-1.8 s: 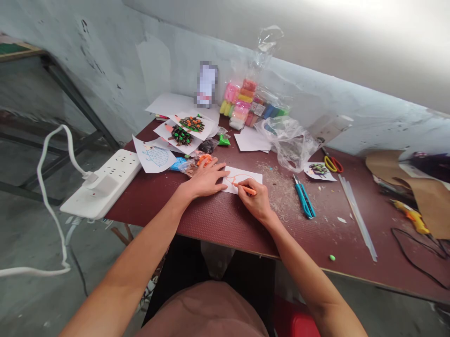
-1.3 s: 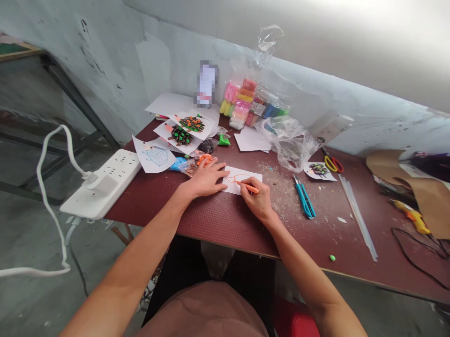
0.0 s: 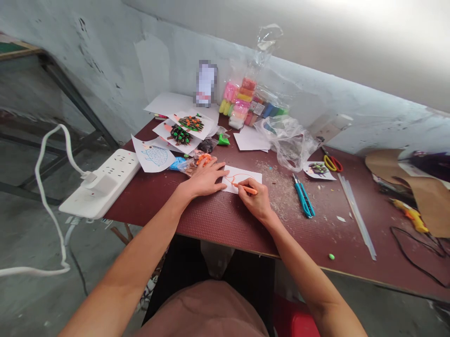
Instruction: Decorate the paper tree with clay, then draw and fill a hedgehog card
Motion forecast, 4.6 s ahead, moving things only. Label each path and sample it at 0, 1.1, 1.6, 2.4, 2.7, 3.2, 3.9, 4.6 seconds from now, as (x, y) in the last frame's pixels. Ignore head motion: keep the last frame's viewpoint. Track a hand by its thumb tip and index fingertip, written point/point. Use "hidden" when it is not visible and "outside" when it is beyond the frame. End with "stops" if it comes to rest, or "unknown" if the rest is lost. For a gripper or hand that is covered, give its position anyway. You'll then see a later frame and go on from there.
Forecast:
orange marker: (245, 188) (245, 189) (251, 192) (269, 195) (272, 194) (272, 193) (274, 194) (257, 194)
right hand: (239, 186)/(239, 190) (240, 187)/(239, 191) (245, 190)/(245, 194) (263, 192)/(262, 197) (265, 192)/(263, 196) (266, 190)/(264, 194) (267, 191)/(266, 195) (250, 193)/(248, 196)

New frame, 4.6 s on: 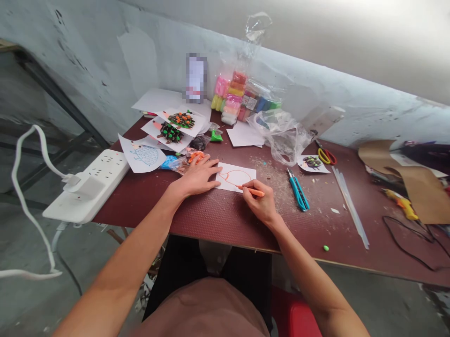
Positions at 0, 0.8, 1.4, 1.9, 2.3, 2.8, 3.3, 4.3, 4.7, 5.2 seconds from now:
orange marker: (252, 190) (251, 191) (258, 190) (260, 190) (265, 190) (265, 167) (251, 173) (244, 175) stops
right hand: (244, 189)/(243, 192) (244, 189)/(243, 194) (252, 188)/(249, 192) (254, 188)/(253, 194) (259, 188)/(257, 194) (258, 164)/(254, 166) (245, 170)/(241, 176) (238, 172)/(236, 177) stops

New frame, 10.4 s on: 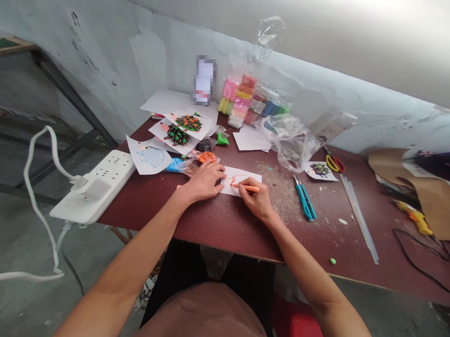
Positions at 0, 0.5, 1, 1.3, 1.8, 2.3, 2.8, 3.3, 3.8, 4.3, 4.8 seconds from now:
orange marker: (246, 187) (248, 187) (243, 203) (235, 210) (231, 213) stops
left hand: (221, 184)/(227, 181) (221, 183)/(227, 181) (221, 183)/(227, 178) (221, 180)/(226, 179) (220, 175)/(228, 175) (217, 158)/(224, 158) (217, 158)/(224, 159) (214, 157)/(217, 156) (221, 170)/(230, 172) (218, 169)/(229, 168) (205, 145)/(213, 144)
right hand: (238, 184)/(239, 191) (240, 184)/(241, 191) (234, 200)/(233, 204) (230, 208)/(224, 205) (219, 236)/(223, 212) (255, 172)/(250, 175) (257, 175)/(253, 175) (256, 173)/(253, 175) (252, 171)/(246, 171) (250, 171)/(242, 170) (252, 169)/(247, 166)

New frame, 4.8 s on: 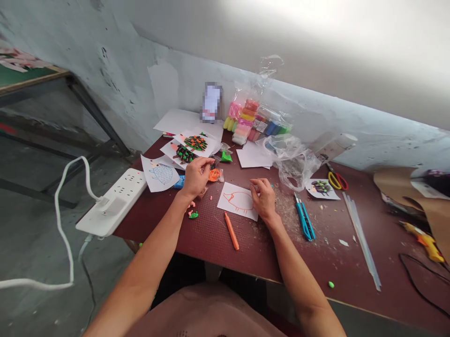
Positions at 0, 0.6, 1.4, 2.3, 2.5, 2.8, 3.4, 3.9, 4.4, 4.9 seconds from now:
small bag of pale pink clay: hidden (209, 174) (220, 162) (227, 176) (229, 177) (233, 177) (231, 173) (230, 178) stops
left hand: (208, 164)/(216, 163) (206, 175)/(214, 167) (222, 154)/(219, 157) (236, 173)/(227, 172) (236, 173)/(228, 175) (232, 170)/(230, 176) (234, 175)/(231, 171) (234, 176)/(231, 173) (234, 175)/(229, 176) (233, 174)/(228, 175)
right hand: (252, 186)/(248, 183) (246, 186)/(244, 190) (231, 166)/(228, 166) (229, 177)/(233, 181) (232, 176)/(237, 184) (236, 174)/(241, 182) (235, 178)/(233, 172) (232, 178)/(234, 182) (231, 180)/(232, 180) (230, 181)/(228, 179)

